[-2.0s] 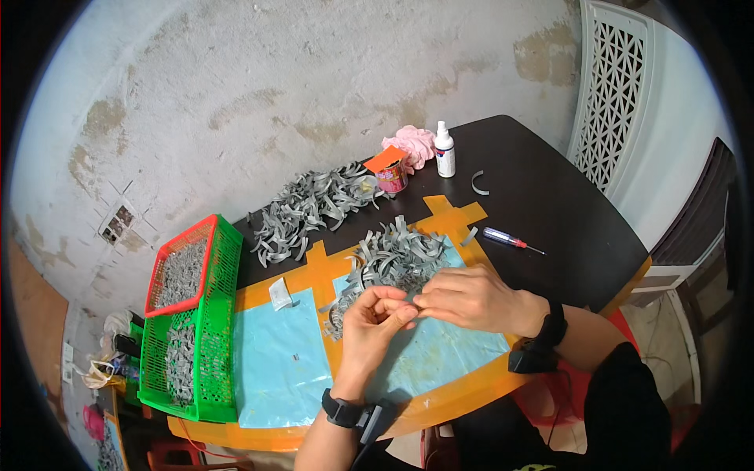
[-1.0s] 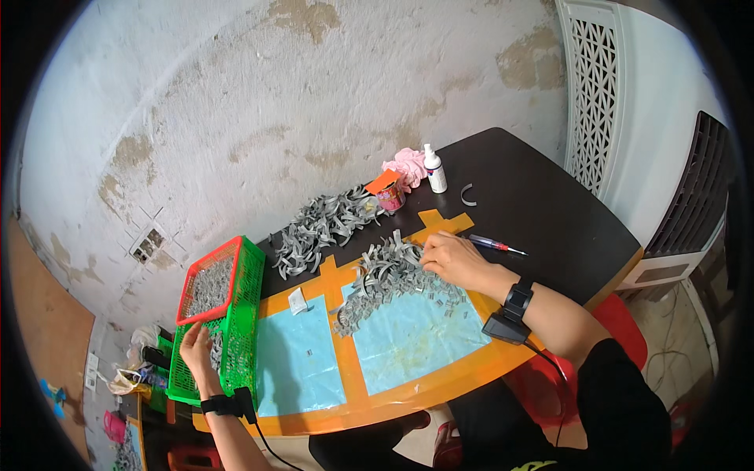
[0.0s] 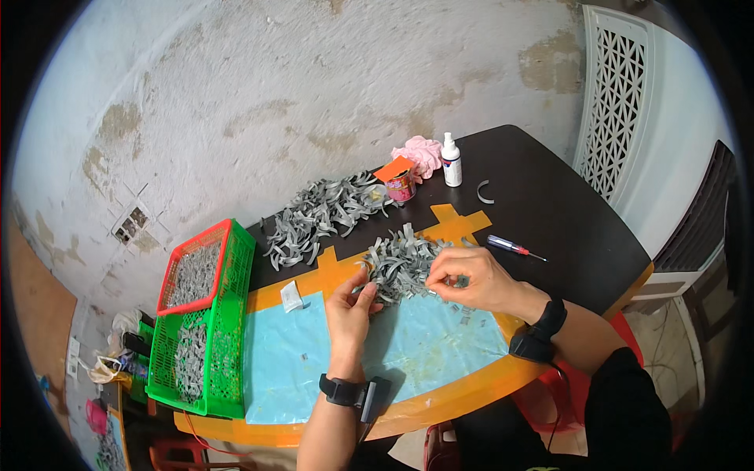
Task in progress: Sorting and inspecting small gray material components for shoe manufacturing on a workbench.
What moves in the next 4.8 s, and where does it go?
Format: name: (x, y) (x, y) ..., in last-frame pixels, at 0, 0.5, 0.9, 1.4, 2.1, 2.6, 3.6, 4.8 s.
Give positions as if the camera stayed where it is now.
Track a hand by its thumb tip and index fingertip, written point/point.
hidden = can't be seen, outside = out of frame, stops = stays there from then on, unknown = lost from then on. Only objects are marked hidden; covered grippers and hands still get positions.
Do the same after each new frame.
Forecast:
gray fabric strip: (429, 290) (417, 295) (428, 261) (426, 279) (424, 295) (420, 296) (423, 302) (427, 305)
small metal buckle: hidden hidden hidden hidden hidden (413, 297) (420, 303) (426, 306)
left hand: (376, 284)/(374, 275) (412, 300)/(407, 292) (442, 308)/(449, 291) (434, 316)/(432, 311) (433, 321)/(430, 305) (409, 298)/(403, 287) (416, 303)/(414, 291) (423, 305)/(422, 297)
right hand: (439, 288)/(438, 283) (429, 299)/(422, 290) (443, 263)/(439, 259) (435, 280)/(432, 278) (433, 293)/(427, 290) (432, 295)/(427, 294) (434, 302)/(431, 302) (435, 303)/(434, 304)

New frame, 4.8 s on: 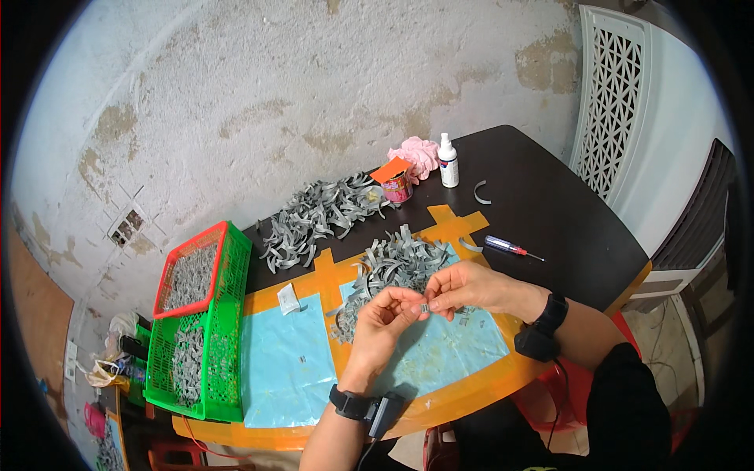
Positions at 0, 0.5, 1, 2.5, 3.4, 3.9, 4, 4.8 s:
right hand: (434, 305)/(432, 305) (434, 304)/(432, 300) (430, 304)/(428, 299) (436, 303)/(434, 303) (434, 305)/(432, 304) (431, 299)/(422, 291) (431, 301)/(422, 297) (430, 303)/(434, 295)

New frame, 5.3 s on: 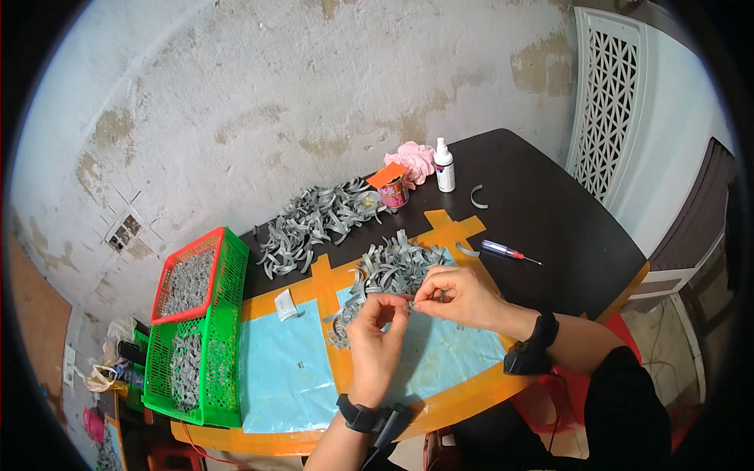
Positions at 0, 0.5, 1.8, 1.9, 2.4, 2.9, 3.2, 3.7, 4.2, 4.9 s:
left hand: (404, 306)/(403, 304) (410, 312)/(408, 306) (410, 308)/(405, 300) (412, 308)/(406, 297) (420, 315)/(415, 298) (424, 319)/(422, 303) (423, 322)/(421, 306) (421, 322)/(416, 308) stops

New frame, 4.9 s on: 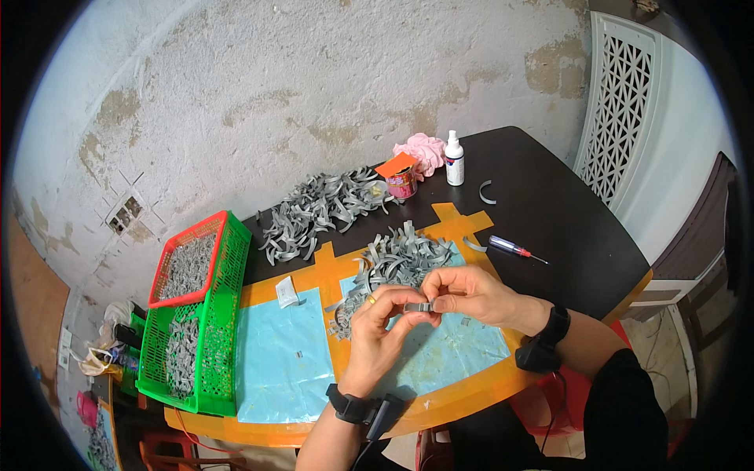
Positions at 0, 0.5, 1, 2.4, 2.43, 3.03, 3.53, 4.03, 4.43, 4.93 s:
gray fabric strip: (418, 307) (423, 309) (425, 313) (429, 312) (429, 312) (429, 313) (430, 313) (431, 313) (434, 313) (429, 308)
right hand: (435, 305)/(436, 304) (438, 309)/(435, 306) (437, 310)/(433, 297) (438, 308)/(431, 291) (437, 309)/(430, 291) (438, 310)/(435, 293) (438, 308)/(436, 288) (439, 310)/(437, 289) (439, 310)/(442, 293) (440, 302)/(434, 285)

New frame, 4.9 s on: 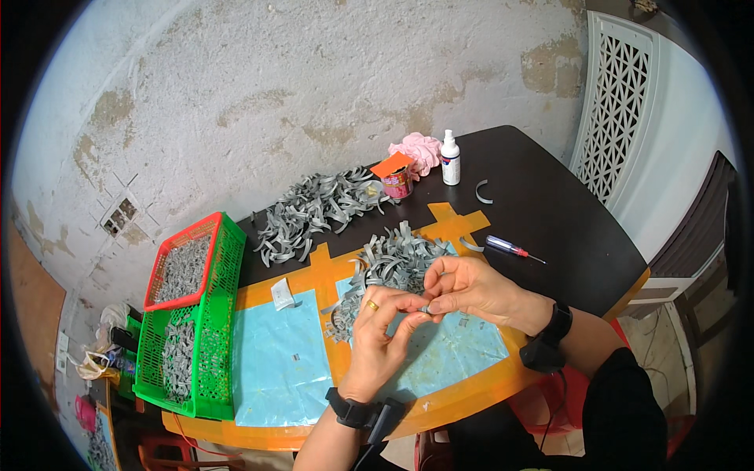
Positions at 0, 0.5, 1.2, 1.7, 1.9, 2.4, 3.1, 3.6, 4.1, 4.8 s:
left hand: (427, 314)/(422, 303) (431, 318)/(425, 307) (417, 313)/(417, 308) (417, 315)/(412, 310) (414, 314)/(409, 309) (415, 315)/(408, 310) (424, 317)/(414, 307) (423, 318)/(418, 316) (416, 314)/(412, 316) (166, 327)/(158, 316)
right hand: (437, 304)/(431, 287) (434, 309)/(435, 293) (436, 308)/(444, 286) (432, 305)/(444, 291) (431, 302)/(434, 289) (432, 308)/(428, 308) (434, 307)/(429, 307) (434, 314)/(435, 312) (432, 313)/(432, 311) (430, 266)/(429, 262)

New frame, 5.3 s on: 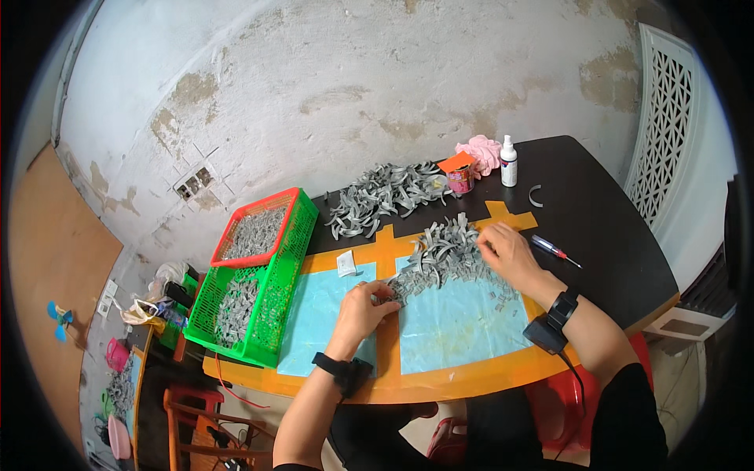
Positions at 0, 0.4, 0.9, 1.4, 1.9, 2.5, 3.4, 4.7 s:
gray fabric strip: hidden (477, 243) (472, 250) (465, 273) (466, 280) (469, 287) (472, 292) (467, 287)
small metal buckle: hidden hidden (440, 267) (457, 275) (462, 283) (466, 289) (469, 295) (463, 287)
left hand: (398, 306)/(391, 297) (403, 301)/(396, 298) (440, 275)/(443, 268) (452, 279)/(457, 265) (456, 284)/(461, 273) (460, 289)/(466, 279) (463, 293)/(469, 287) (458, 289)/(463, 281)
right hand: (485, 247)/(490, 243) (482, 252)/(484, 242) (479, 251)/(475, 249) (475, 277)/(470, 273) (476, 280)/(473, 276) (478, 289)/(477, 286) (480, 294)/(479, 293) (476, 285)/(472, 283)

